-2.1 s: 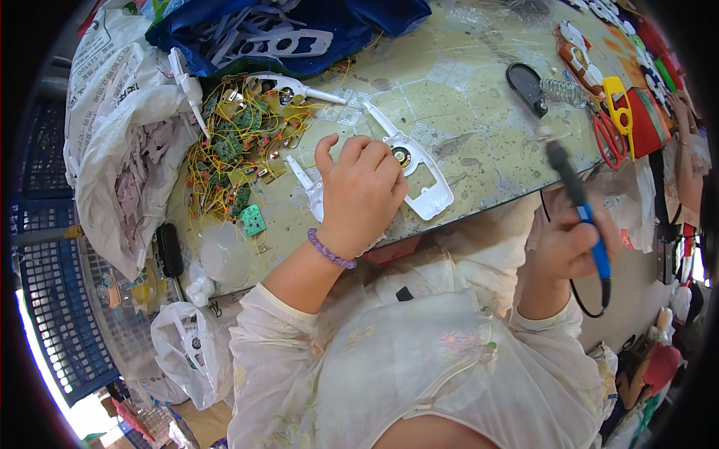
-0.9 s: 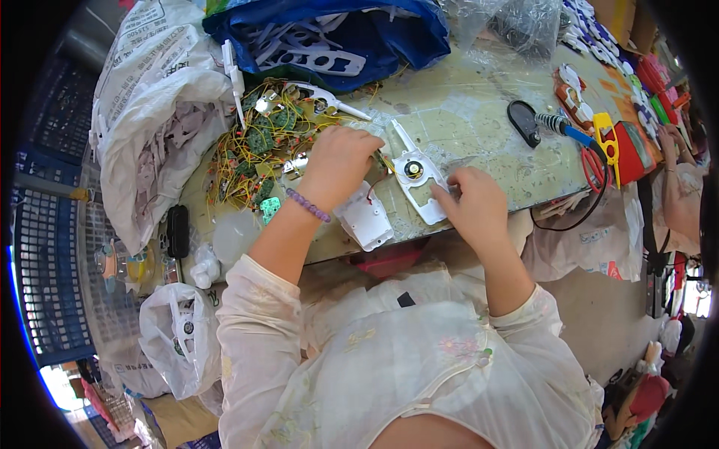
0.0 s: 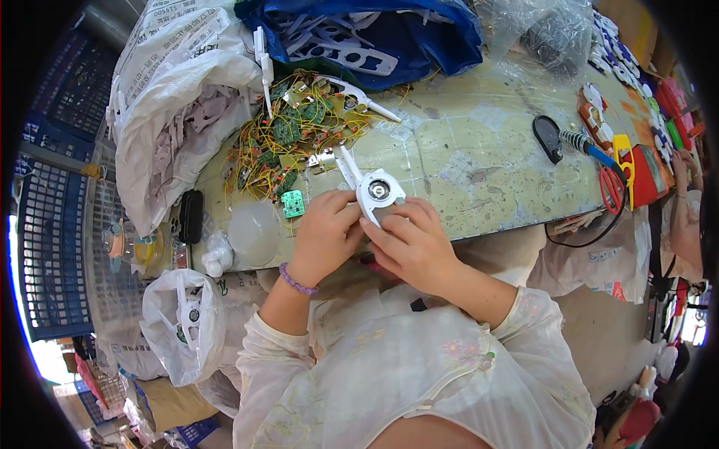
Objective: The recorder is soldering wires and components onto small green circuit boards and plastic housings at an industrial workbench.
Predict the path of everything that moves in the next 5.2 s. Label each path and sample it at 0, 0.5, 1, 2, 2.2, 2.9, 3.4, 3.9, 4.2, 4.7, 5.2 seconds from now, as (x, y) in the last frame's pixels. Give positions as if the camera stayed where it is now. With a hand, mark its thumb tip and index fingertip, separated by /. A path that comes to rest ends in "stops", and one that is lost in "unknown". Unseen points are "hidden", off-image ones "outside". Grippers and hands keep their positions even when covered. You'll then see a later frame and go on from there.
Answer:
white front shell with speaker: (379, 193) (381, 196) (254, 236) (190, 314) stops
white plastic back housing: (359, 193) (379, 208) (259, 246) hidden hidden hidden hidden hidden hidden hidden hidden
white back housing with red wire: hidden hidden hidden hidden hidden (235, 170) (356, 197) (367, 217) stops
green circuit board with yellow wires: hidden hidden hidden hidden hidden hidden hidden (422, 204) (430, 204) (386, 143) (413, 167)
brown-backed circuit board with yellow wires: hidden hidden hidden hidden hidden hidden hidden (392, 161) (350, 132) (385, 121) (385, 121)
left hand: (358, 219)/(363, 205) (385, 203)/(355, 191) (248, 234)/(242, 214) (147, 273)/(140, 257) (168, 203)/(168, 198) (241, 223)/(237, 191) (387, 245)/(389, 227) (412, 177)/(397, 137) (358, 129)/(353, 118) (371, 160)/(383, 145) (396, 178)/(414, 155)
right hand: (383, 249)/(368, 224) (393, 237)/(391, 213) (633, 366)/(616, 394) (617, 408)/(597, 414) (622, 438)/(582, 448) (571, 247)/(583, 249) (390, 117)/(391, 109) (416, 142)/(412, 138) (427, 223)/(428, 192) (416, 118)/(403, 125) (429, 163)/(417, 142)

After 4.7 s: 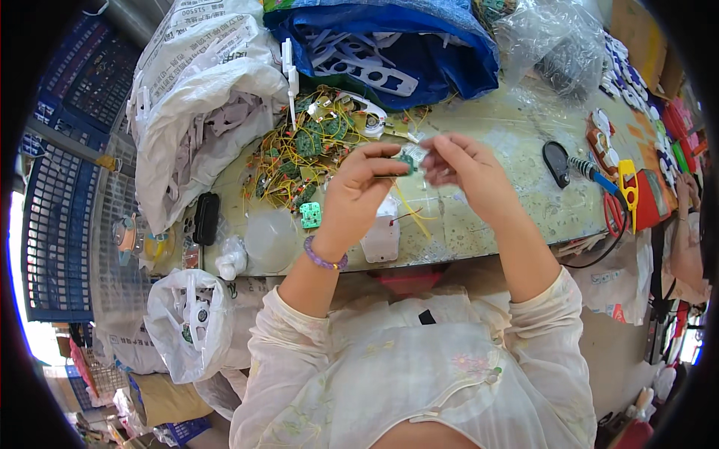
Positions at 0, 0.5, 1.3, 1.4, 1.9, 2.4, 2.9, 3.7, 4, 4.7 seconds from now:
blue-handled soldering iron: (600, 178) (600, 178) (600, 178) (600, 178) (600, 178) (600, 178) (600, 178) (605, 183) (637, 220) (500, 259)
green circuit board with yellow wires: (407, 164) (430, 189) (440, 203) stops
left hand: (392, 179)/(404, 165) (414, 198)/(432, 177) (414, 188)/(414, 194) (413, 190)/(412, 189) (414, 219)/(410, 216) (422, 217)/(418, 214) (417, 219)/(419, 212) (418, 217)/(418, 211) (421, 218)/(419, 214) (417, 221)/(417, 218)
right hand: (436, 142)/(423, 147) (446, 186)/(435, 164) (453, 210)/(449, 184) (453, 208)/(450, 184) (448, 205)/(442, 183) (437, 218)/(441, 212) (437, 214)/(438, 205) (596, 175)/(601, 185) (663, 239)/(665, 236) (508, 294)/(516, 276)

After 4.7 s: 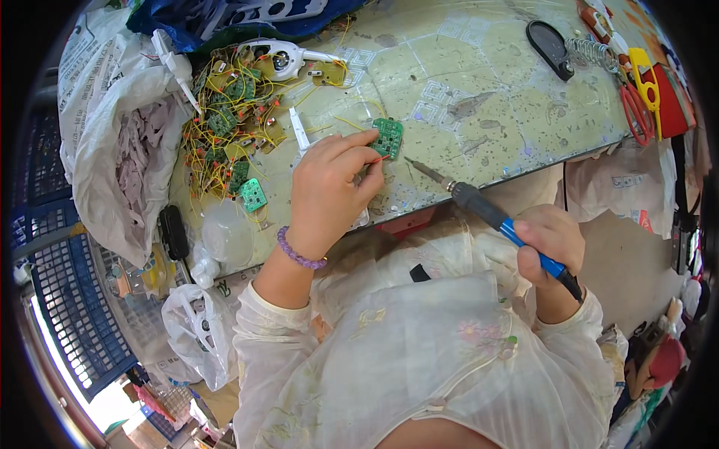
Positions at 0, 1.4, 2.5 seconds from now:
blue-handled soldering iron: (489, 211) (470, 211) (465, 223)
right hand: (512, 250)/(520, 226) (491, 251)/(500, 228) (478, 256)/(487, 239)

